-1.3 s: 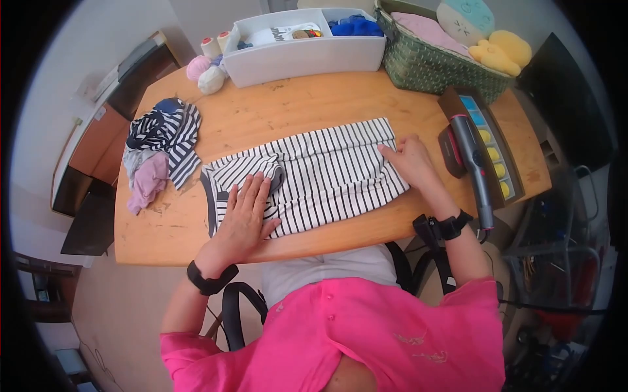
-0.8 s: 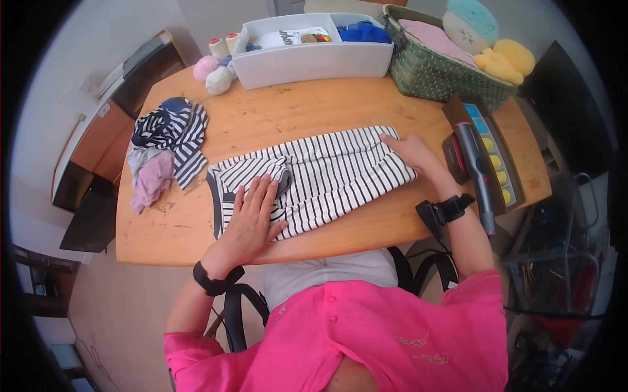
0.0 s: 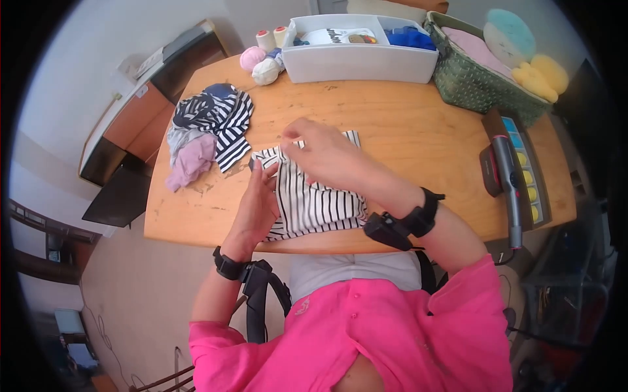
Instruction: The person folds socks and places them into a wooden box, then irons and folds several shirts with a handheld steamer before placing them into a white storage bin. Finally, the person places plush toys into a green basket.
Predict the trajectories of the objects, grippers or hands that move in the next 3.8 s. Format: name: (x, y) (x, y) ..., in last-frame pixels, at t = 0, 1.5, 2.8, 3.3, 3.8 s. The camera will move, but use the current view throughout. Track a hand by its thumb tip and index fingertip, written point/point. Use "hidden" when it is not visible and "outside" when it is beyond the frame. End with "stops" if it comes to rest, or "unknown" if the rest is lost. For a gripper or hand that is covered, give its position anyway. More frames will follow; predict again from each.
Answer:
white thin-striped shirt with orange nose: (312, 201) (310, 189) (292, 194) (292, 189) (296, 190)
left hand: (260, 160)/(287, 164) (280, 147)/(281, 130) (265, 192)/(250, 183) (270, 188)/(269, 195) (277, 171)/(278, 162)
right hand: (288, 143)/(295, 138) (352, 204)/(360, 194) unknown

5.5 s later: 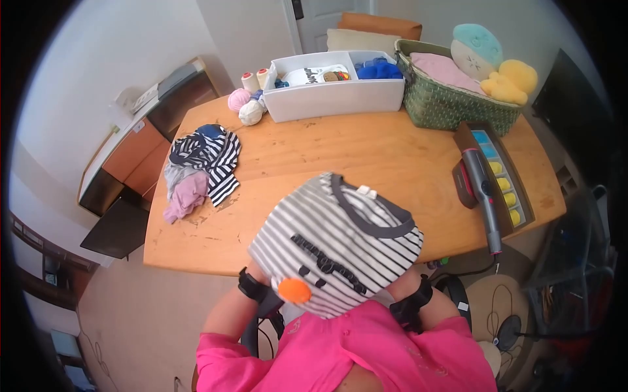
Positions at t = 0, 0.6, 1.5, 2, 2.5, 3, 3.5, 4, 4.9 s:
white thin-striped shirt with orange nose: (334, 245) (320, 245) (294, 195) (291, 106) (307, 59) (312, 71) (311, 73) stops
left hand: (286, 238)/(303, 222) (284, 249)/(300, 236) (270, 223)/(286, 208) (224, 108)/(254, 88) (260, 50)/(279, 47) (287, 61)/(288, 60) (290, 78)/(291, 77) (316, 79)/(309, 61) (302, 87)/(283, 73)
right hand: (373, 232)/(346, 233) (365, 201)/(347, 205) (353, 209)/(331, 197) (344, 96)/(323, 96) (335, 47)/(330, 53) (338, 61)/(339, 61) (332, 71)/(334, 56) (318, 86)/(315, 55) (324, 94)/(328, 74)

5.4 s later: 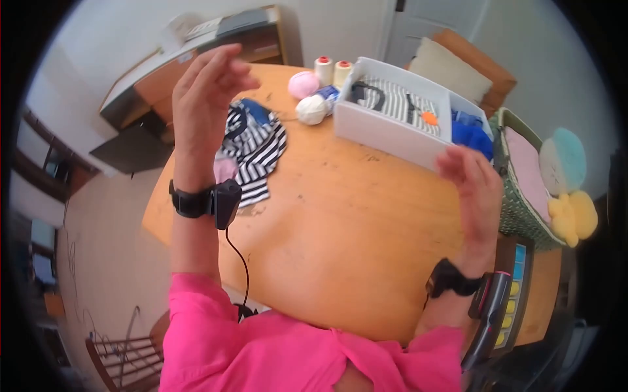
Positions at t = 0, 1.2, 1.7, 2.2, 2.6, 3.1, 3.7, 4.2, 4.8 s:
navy striped shirt with cartoon print: (255, 142) (250, 144) (291, 212) (325, 258) (321, 245) (343, 209) (342, 210) (343, 238) (380, 243)
left hand: (214, 60)/(237, 48) (244, 127)/(243, 128) (358, 178)/(351, 197) (354, 207)/(320, 216) (251, 251)/(247, 235) (339, 274)/(300, 261) (326, 312)/(298, 282) (318, 231)/(296, 205) (366, 222)/(371, 190)
right hand: (464, 156)/(445, 151) (375, 205)/(366, 206) (378, 200)/(368, 200) (381, 197)/(368, 198) (379, 198)/(369, 195) (343, 284)/(343, 263) (338, 279)/(340, 250) (410, 234)/(429, 221) (460, 227)/(478, 224)

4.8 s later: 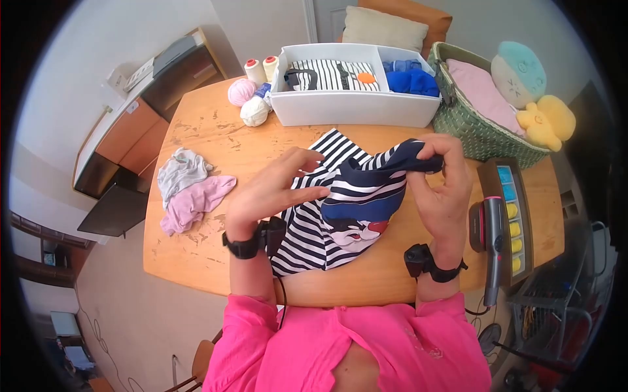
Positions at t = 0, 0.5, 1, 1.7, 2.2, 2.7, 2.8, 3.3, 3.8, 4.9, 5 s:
navy striped shirt with cartoon print: (341, 206) (345, 205) (318, 183) (325, 189) (313, 187) (357, 186) (385, 178) (365, 200) (334, 218) (350, 218) (353, 211)
left hand: (323, 192)/(318, 161) (322, 181)/(326, 174) (257, 142)/(262, 126) (273, 148)/(270, 147) (224, 147)/(224, 145) (313, 190)/(306, 168) (350, 220)/(350, 180) (306, 242)/(309, 211) (275, 256)/(273, 241) (325, 134)/(323, 140) (303, 103)/(306, 105)
right hand: (409, 163)/(424, 153) (422, 159)/(437, 145) (405, 162)/(412, 136) (418, 142)/(417, 129) (391, 173)/(404, 146) (452, 129)/(444, 116) (474, 126)/(469, 112) (349, 60)/(343, 45) (393, 186)/(399, 163) (428, 250)/(427, 242) (429, 254)/(428, 246)

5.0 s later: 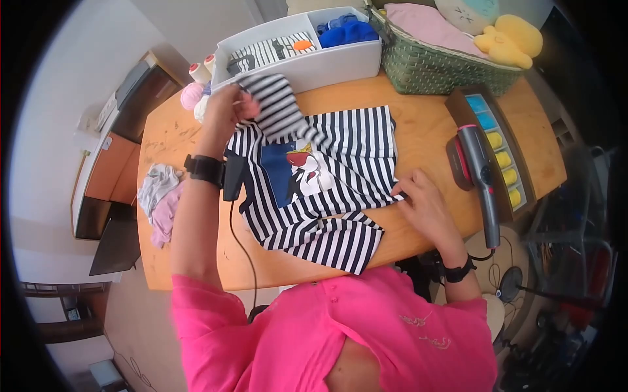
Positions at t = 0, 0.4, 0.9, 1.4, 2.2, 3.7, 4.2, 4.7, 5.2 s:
navy striped shirt with cartoon print: (316, 176) (318, 171) (311, 167) (310, 201) (291, 183) (317, 197) stops
gray and pink handheld steamer: (474, 170) (474, 170) (474, 170) (474, 170) hidden (472, 169) (456, 170) (300, 170) (392, 144)
left hand: (239, 87)/(245, 88) (287, 245)/(278, 205) (205, 190)/(216, 177) (244, 262)/(245, 252) (180, 243)/(178, 228) (337, 267)/(345, 248) (275, 220)/(283, 202) (260, 190)/(252, 164) (233, 185)/(229, 167)
right hand: (405, 201)/(401, 193) (412, 206)/(401, 191) (407, 147)/(398, 132) (402, 250)/(394, 227) (438, 192)/(430, 173) (475, 198)/(489, 191) (456, 203)/(462, 201) (317, 207)/(331, 202) (391, 175)/(402, 178)

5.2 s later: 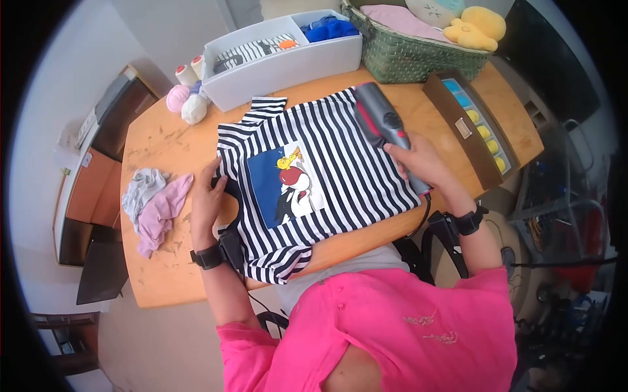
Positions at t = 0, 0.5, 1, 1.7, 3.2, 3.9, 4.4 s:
gray and pink handheld steamer: (383, 121) (308, 196) (374, 194) (380, 178) (406, 129) (451, 129) (446, 108)
left hand: (226, 178)/(221, 159) (230, 182)/(222, 164) (230, 182)/(222, 163) (230, 182)/(222, 164) (230, 184)/(221, 164) (231, 183)/(223, 166) (230, 162)/(217, 149)
right hand: (387, 147)/(396, 151) (340, 234)/(357, 220) (388, 236)/(401, 228) (397, 222)/(410, 217) (408, 154)/(419, 163) (453, 147)/(457, 158) (377, 103)/(371, 90)

